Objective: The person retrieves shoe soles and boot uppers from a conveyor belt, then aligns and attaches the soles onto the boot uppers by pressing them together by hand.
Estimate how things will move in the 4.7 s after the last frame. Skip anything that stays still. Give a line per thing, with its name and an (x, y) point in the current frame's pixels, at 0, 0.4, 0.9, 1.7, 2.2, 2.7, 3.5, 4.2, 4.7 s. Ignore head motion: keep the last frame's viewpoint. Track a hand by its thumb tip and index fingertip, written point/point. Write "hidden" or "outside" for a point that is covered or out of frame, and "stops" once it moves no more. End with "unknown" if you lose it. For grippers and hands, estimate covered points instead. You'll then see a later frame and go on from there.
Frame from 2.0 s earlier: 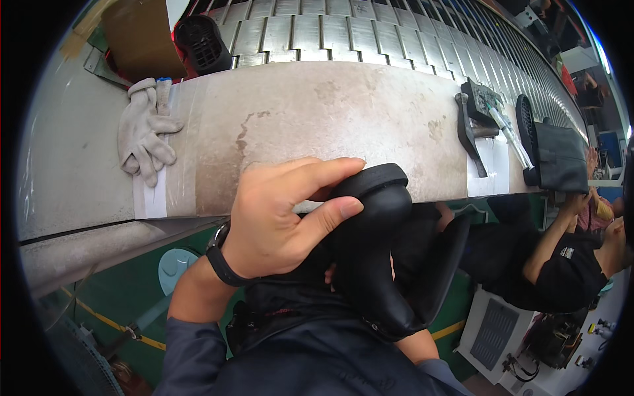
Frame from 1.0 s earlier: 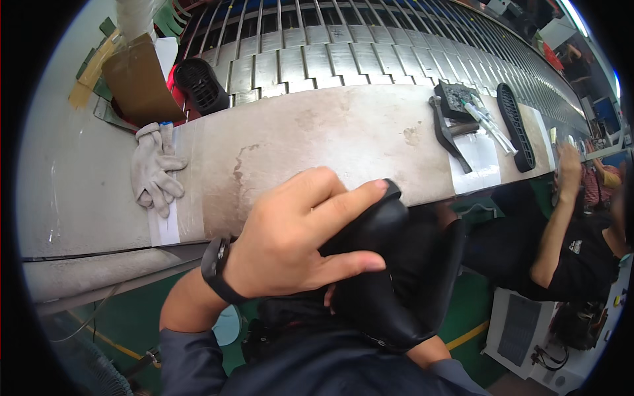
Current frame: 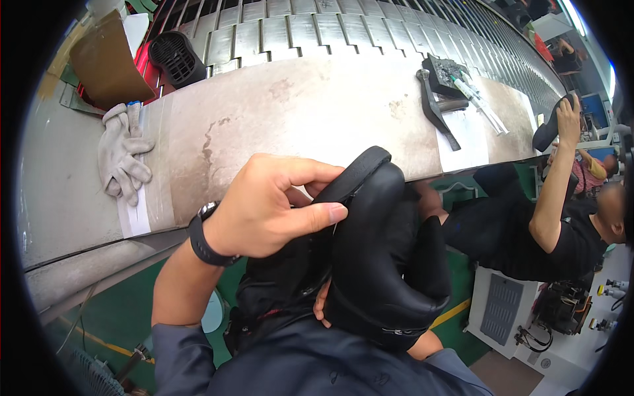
black leather boot upper: (374, 262) (373, 264) (375, 271) (389, 270) (397, 273) (397, 187) (360, 64) (352, 63) (357, 65)
black rubber boot sole: (347, 180) (346, 182) (356, 180) (352, 227) (359, 226) (416, 28) (410, 81) (406, 62) (412, 67)
left hand: (339, 208)/(348, 171) (348, 214)/(351, 171) (366, 229)/(349, 160) (367, 146)/(391, 134) (371, 149)/(386, 129) outside/(365, 16) (372, 120)/(325, 5) (369, 114)/(319, 8) (370, 123)/(319, 13)
right hand: (347, 273)/(328, 294) (341, 273)/(320, 286) (352, 251)/(323, 275) (365, 269)/(337, 303) (381, 259)/(335, 295) (453, 221)/(385, 181) (404, 6)/outside (387, 11)/outside outside

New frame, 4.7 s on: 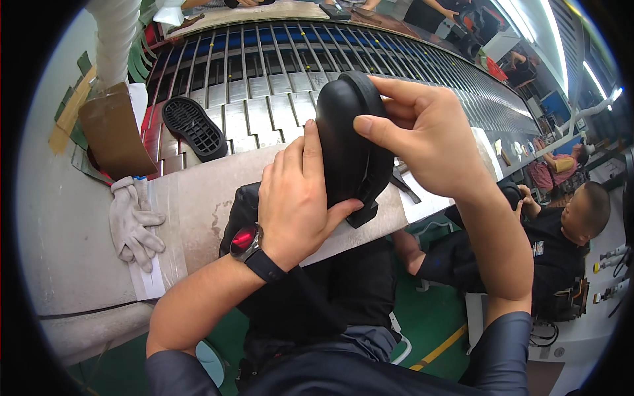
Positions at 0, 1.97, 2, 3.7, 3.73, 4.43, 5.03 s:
black leather boot upper: (342, 163) (310, 169) (310, 169) (276, 216) (279, 220) (244, 179) (259, 167)
black rubber boot sole: (380, 160) (337, 164) (337, 163) (310, 202) (312, 202) (301, 156) (320, 171)
left hand: (351, 200)/(310, 117) (324, 194)/(279, 108) (323, 195)/(279, 109) (297, 248)/(278, 158) (297, 262)/(275, 172) (252, 134)/(225, 123) (246, 100)/(234, 86)
right hand: (362, 117)/(357, 89) (319, 139)/(333, 92) (319, 139)/(333, 92) (277, 105)/(281, 118) (281, 112)/(287, 125) (322, 143)/(299, 155) (352, 80)/(323, 70)

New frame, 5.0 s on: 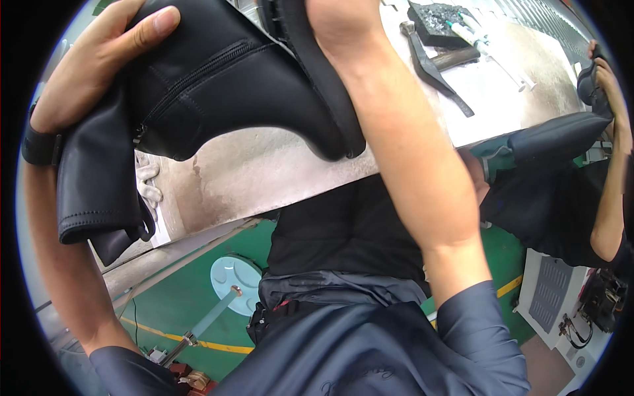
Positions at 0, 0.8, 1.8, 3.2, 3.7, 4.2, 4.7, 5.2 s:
black leather boot upper: (213, 84) (219, 76) (219, 67) (213, 65) (203, 74) (199, 211) (253, 286) (255, 287)
black rubber boot sole: (312, 64) (290, 32) (301, 37) (291, 26) (287, 15) (346, 164) (309, 346) (302, 348)
left hand: (157, 16)/(169, 7) (181, 5)/(181, 6) (215, 11)/(200, 6) (227, 16)/(183, 11) (233, 29)/(178, 10) (220, 289)/(155, 145) (276, 311)/(201, 241) (273, 308)/(188, 249)
right hand: outside (319, 39)/(304, 38) outside outside outside outside (365, 361)/(273, 315) (365, 357)/(256, 320)

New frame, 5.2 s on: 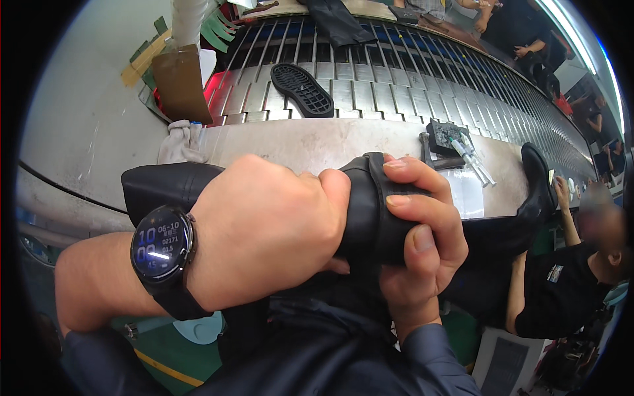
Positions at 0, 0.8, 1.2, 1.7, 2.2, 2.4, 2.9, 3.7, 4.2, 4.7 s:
black leather boot upper: (359, 213) (325, 161) (343, 196) (342, 192) (355, 176) (356, 169) (362, 176) (360, 173) (355, 174) (359, 167)
black rubber boot sole: (391, 220) (360, 171) (369, 192) (370, 185) (376, 173) (376, 166) (379, 170) (380, 168) (376, 166) (375, 166)
left hand: (321, 262)/(312, 195) (309, 201)/(318, 168) (327, 204)/(337, 130) (330, 225)/(332, 141) (350, 216)/(337, 139) (351, 219)/(339, 141) (356, 218)/(340, 139) (352, 219)/(339, 141) (361, 208)/(336, 137) (375, 191)/(341, 136)
right hand: (409, 231)/(392, 195) (354, 210)/(379, 154) (370, 200)/(377, 180) (372, 208)/(379, 189) (376, 129)/(381, 135) (376, 132)/(373, 133) (367, 160)/(368, 160) (369, 177)/(380, 201) (361, 181)/(388, 198) (393, 72)/(361, 86)

